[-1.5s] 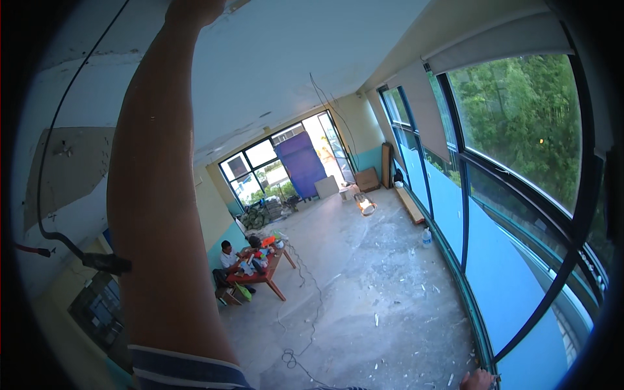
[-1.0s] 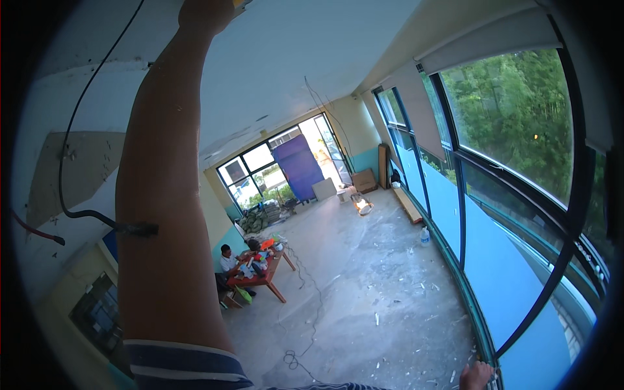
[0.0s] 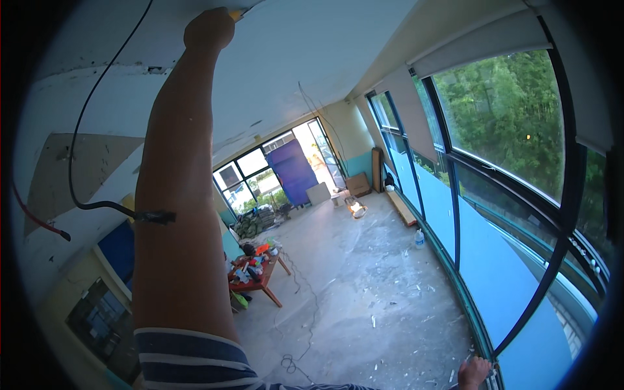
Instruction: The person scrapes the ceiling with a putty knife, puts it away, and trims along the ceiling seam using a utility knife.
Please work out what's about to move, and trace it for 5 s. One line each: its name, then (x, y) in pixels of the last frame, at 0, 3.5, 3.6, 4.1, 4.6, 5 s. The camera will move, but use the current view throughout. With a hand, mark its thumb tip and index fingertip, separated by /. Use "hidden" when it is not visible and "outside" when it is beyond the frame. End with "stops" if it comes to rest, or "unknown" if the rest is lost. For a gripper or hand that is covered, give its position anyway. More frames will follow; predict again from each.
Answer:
yellow utility knife: (237, 14) (49, 145) (107, 181) (333, 385) (316, 379) (303, 374)
left hand: (222, 20)/(219, 17) (48, 164)/(44, 155) (111, 194)/(106, 187) outside/(328, 389) outside (301, 377)/(297, 378)
right hand: (467, 364)/(473, 366) (359, 79)/(375, 72) (373, 116)/(387, 120) (367, 366)/(371, 369) (416, 321)/(418, 327) (448, 350)/(458, 351)

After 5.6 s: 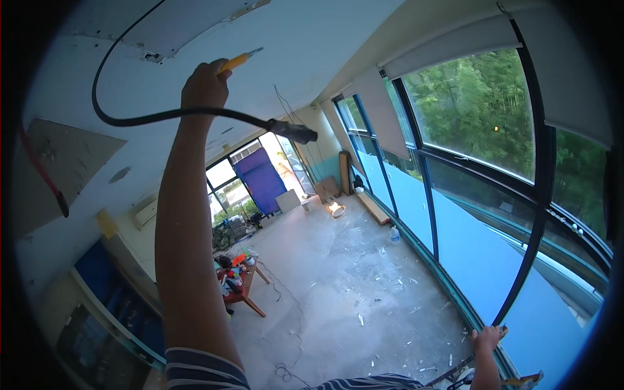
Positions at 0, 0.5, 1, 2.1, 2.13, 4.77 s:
yellow utility knife: (236, 61) outside outside outside outside hidden
left hand: (226, 70)/(222, 59) outside outside outside outside unknown
right hand: (476, 333)/(485, 334) (478, 337)/(483, 336) (476, 338)/(480, 337) (474, 342)/(477, 340) (474, 342)/(478, 340) (305, 5)/(314, 7)

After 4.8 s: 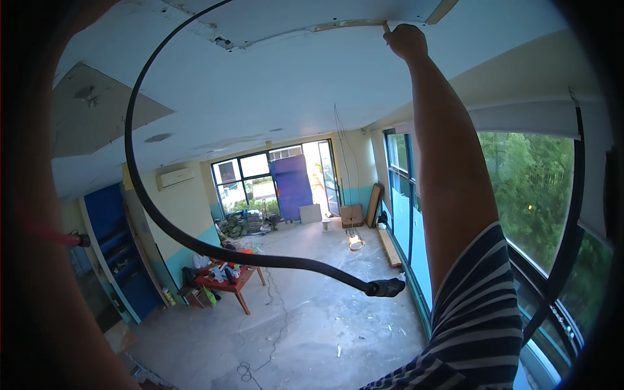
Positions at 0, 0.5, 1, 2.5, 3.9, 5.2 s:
right hand: (387, 37)/(395, 41) (399, 39)/(412, 47) (408, 143)/(418, 155) outside stops

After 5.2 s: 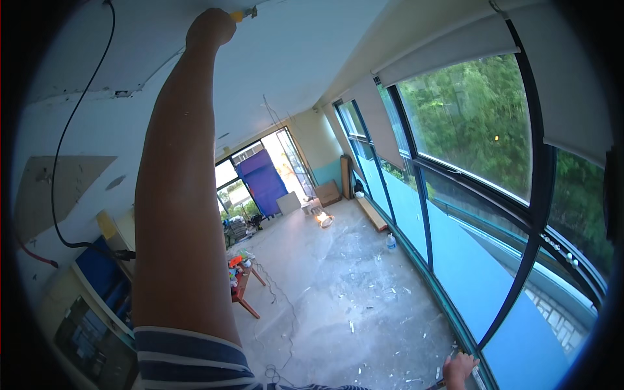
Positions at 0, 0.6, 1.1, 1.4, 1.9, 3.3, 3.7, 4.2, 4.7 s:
yellow utility knife: (238, 16) (326, 360) hidden hidden hidden (226, 218) (227, 26) outside outside
left hand: (231, 21)/(229, 20) (321, 366)/(321, 362) outside outside outside (220, 228)/(217, 219) (213, 32)/(210, 24) (243, 3)/(241, 1) (248, 0)/outside
right hand: (449, 362)/(458, 362) (426, 254)/(436, 254) (266, 28)/(269, 16) (275, 10)/(275, 3) (283, 17)/(291, 11) (443, 367)/(458, 366) (449, 364)/(456, 365) stops

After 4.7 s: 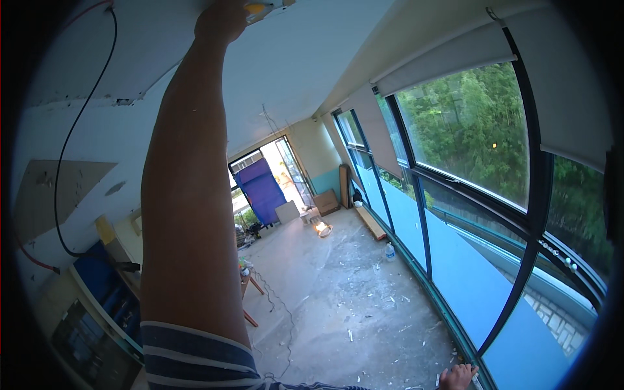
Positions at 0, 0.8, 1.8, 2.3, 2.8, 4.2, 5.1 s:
yellow utility knife: (255, 8) (266, 7) (265, 10) (277, 12) (263, 18) (260, 21) (250, 19)
left hand: (245, 10)/(242, 3) (252, 7)/(247, 5) (250, 9)/(250, 3) (255, 7)/(256, 3) (248, 19)/(249, 12) (244, 29)/(242, 24) (238, 22)/(240, 13)

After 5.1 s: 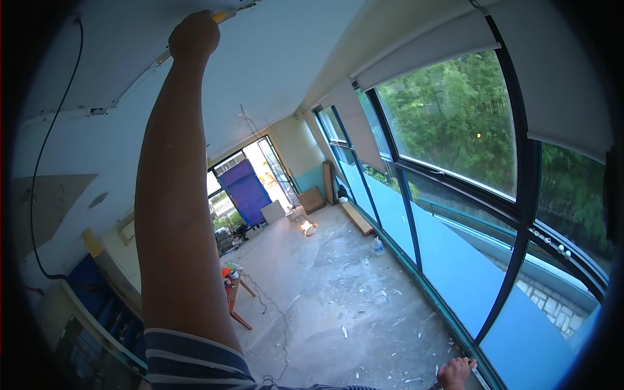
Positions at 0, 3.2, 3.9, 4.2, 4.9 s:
yellow utility knife: (220, 17) (230, 344) (123, 81) (137, 68) (146, 63)
left hand: (208, 20)/(211, 11) (227, 349)/(227, 344) (113, 88)/(113, 77) (125, 74)/(124, 66) (129, 67)/(132, 61)
right hand: (448, 367)/(452, 368) (392, 378)/(404, 372) (454, 355)/(464, 356) (453, 357)/(464, 357) (450, 360)/(461, 360)

